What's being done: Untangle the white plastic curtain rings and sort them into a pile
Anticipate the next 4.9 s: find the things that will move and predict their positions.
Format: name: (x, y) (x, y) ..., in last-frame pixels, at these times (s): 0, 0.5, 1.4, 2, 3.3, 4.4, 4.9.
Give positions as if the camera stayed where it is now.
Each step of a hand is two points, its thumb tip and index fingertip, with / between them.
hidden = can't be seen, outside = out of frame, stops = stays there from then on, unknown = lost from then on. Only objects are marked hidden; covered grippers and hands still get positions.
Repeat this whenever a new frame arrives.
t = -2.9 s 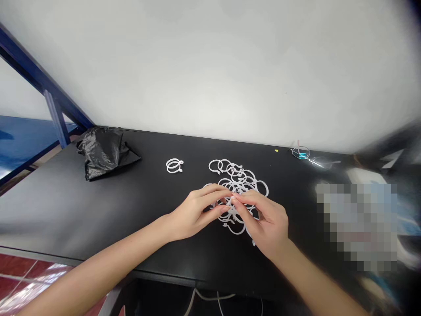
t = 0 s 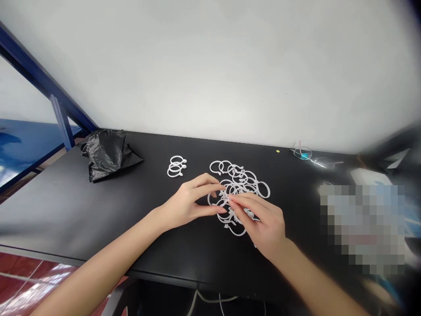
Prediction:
white plastic curtain ring: (217, 197) (216, 198) (176, 165) stops
white plastic curtain ring: (216, 167) (216, 167) (216, 167) (214, 171) (213, 203) (183, 173) (183, 178)
left hand: (224, 213)/(229, 192) (224, 214)/(227, 195) (179, 164)/(183, 161) (209, 187)/(216, 183) (225, 214)/(222, 203) (195, 172)/(189, 162) (225, 174)/(223, 172)
right hand: (235, 203)/(224, 198) (235, 202)/(225, 200) (240, 200)/(233, 191) (240, 199)/(232, 191) (231, 209)/(223, 209) (239, 203)/(232, 193) (245, 202)/(239, 194)

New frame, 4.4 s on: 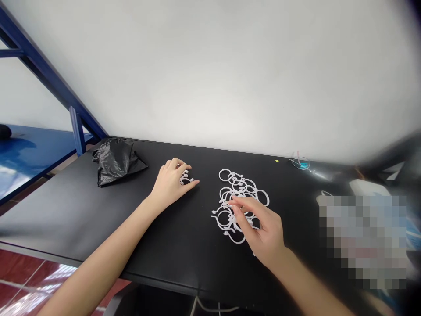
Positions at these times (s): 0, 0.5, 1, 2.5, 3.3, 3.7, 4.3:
white plastic curtain ring: (225, 175) (226, 175) (224, 189) (196, 177) (182, 168) stops
left hand: (197, 180)/(191, 169) (226, 182)/(224, 180) (225, 199)/(224, 198) (208, 176)/(203, 179) (195, 168)/(191, 168) (224, 204)/(218, 205) (222, 194)/(214, 204)
right hand: (238, 210)/(231, 200) (244, 209)/(238, 202) (239, 200)/(237, 184) (235, 211)/(232, 197) (252, 203)/(243, 197) (253, 205)/(246, 201) (237, 208)/(235, 198)

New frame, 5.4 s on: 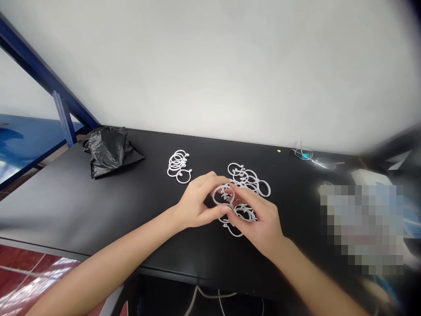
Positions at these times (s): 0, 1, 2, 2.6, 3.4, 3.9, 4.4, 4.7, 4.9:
white plastic curtain ring: (223, 196) (221, 193) (190, 164) (187, 162) stops
left hand: (233, 210)/(230, 188) (231, 201)/(229, 188) (196, 165)/(198, 156) (225, 195)/(231, 191) (230, 198)/(225, 196) (235, 203)/(238, 193) (233, 203)/(233, 183) (234, 204)/(235, 187) (231, 199)/(230, 183)
right hand: (230, 205)/(227, 189) (237, 201)/(233, 195) (242, 195)/(239, 187) (254, 188)/(253, 178) (236, 194)/(235, 186) (238, 191)/(236, 187) (241, 198)/(241, 191) (243, 197)/(240, 195) (241, 197)/(240, 187)

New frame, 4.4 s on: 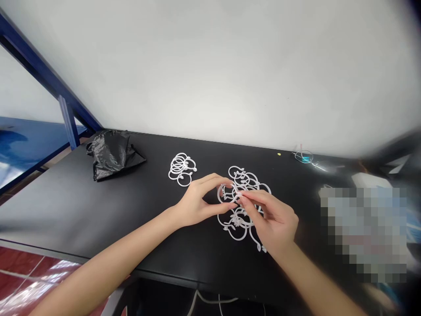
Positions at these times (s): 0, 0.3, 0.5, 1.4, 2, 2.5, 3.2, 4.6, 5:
white plastic curtain ring: (228, 194) (228, 196) (225, 192) (192, 170) (193, 173) stops
left hand: (234, 206)/(234, 186) (235, 207)/(236, 190) (232, 202)/(231, 186) (196, 173)/(197, 165) (199, 173)/(199, 166) (227, 185)/(231, 184) (232, 183)/(225, 184) (242, 202)/(237, 189) (244, 202)/(238, 192)
right hand: (242, 201)/(241, 194) (244, 200)/(240, 199) (242, 200)/(241, 191) (247, 198)/(243, 191) (251, 199)/(246, 193) (263, 197)/(260, 191) (234, 205)/(241, 185) (242, 202)/(239, 195) (243, 204)/(241, 198)

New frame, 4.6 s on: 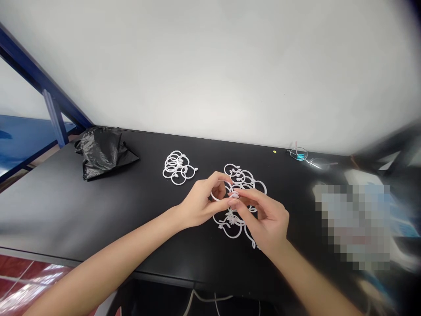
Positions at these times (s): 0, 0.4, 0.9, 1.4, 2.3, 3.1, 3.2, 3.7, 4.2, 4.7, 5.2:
white plastic curtain ring: (222, 192) (221, 192) (189, 163) (192, 163) (197, 163) stops
white plastic curtain ring: (230, 169) (230, 169) (230, 169) (230, 169) (231, 167) (228, 190) (226, 190) (217, 195) (215, 188) (194, 170) (193, 171)
left hand: (237, 200)/(232, 186) (239, 200)/(232, 189) (197, 161)/(194, 156) (216, 168)/(218, 164) (231, 173)/(229, 173) (226, 198)/(228, 183) (230, 194)/(237, 177) (232, 201)/(228, 193) (228, 194)/(225, 182) (203, 174)/(203, 167) (216, 195)/(227, 194)
right hand: (237, 200)/(234, 193) (238, 202)/(235, 196) (244, 196)/(241, 185) (256, 194)/(254, 186) (259, 195)/(256, 188) (241, 191)/(239, 189) (240, 194)/(240, 192) (236, 206)/(229, 199) (240, 199)/(237, 185) (242, 183)/(241, 182) (238, 187)/(235, 185)

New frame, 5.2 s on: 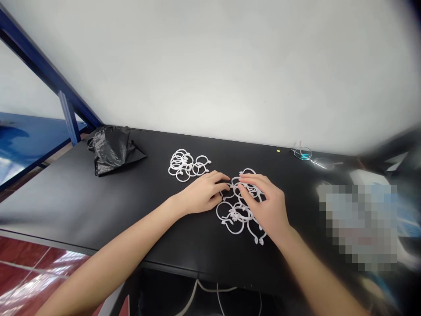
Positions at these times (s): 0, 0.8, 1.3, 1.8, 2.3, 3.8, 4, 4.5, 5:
white plastic curtain ring: (226, 190) (217, 194) (223, 196) (219, 197) (189, 166) (190, 171) stops
left hand: (219, 193)/(230, 192) (218, 193)/(223, 197) (231, 192)/(231, 197) (225, 190)/(225, 199) (203, 166)/(196, 163) (234, 205)/(237, 193) (232, 203)/(232, 196) (235, 207)/(235, 200) (246, 208)/(239, 205)
right hand: (241, 185)/(238, 183) (225, 205)/(228, 189) (232, 201)/(228, 203) (229, 205)/(223, 200) (243, 193)/(239, 183) (249, 177)/(246, 175) (251, 175)/(248, 173) (257, 176)/(253, 172) (243, 188)/(242, 172)

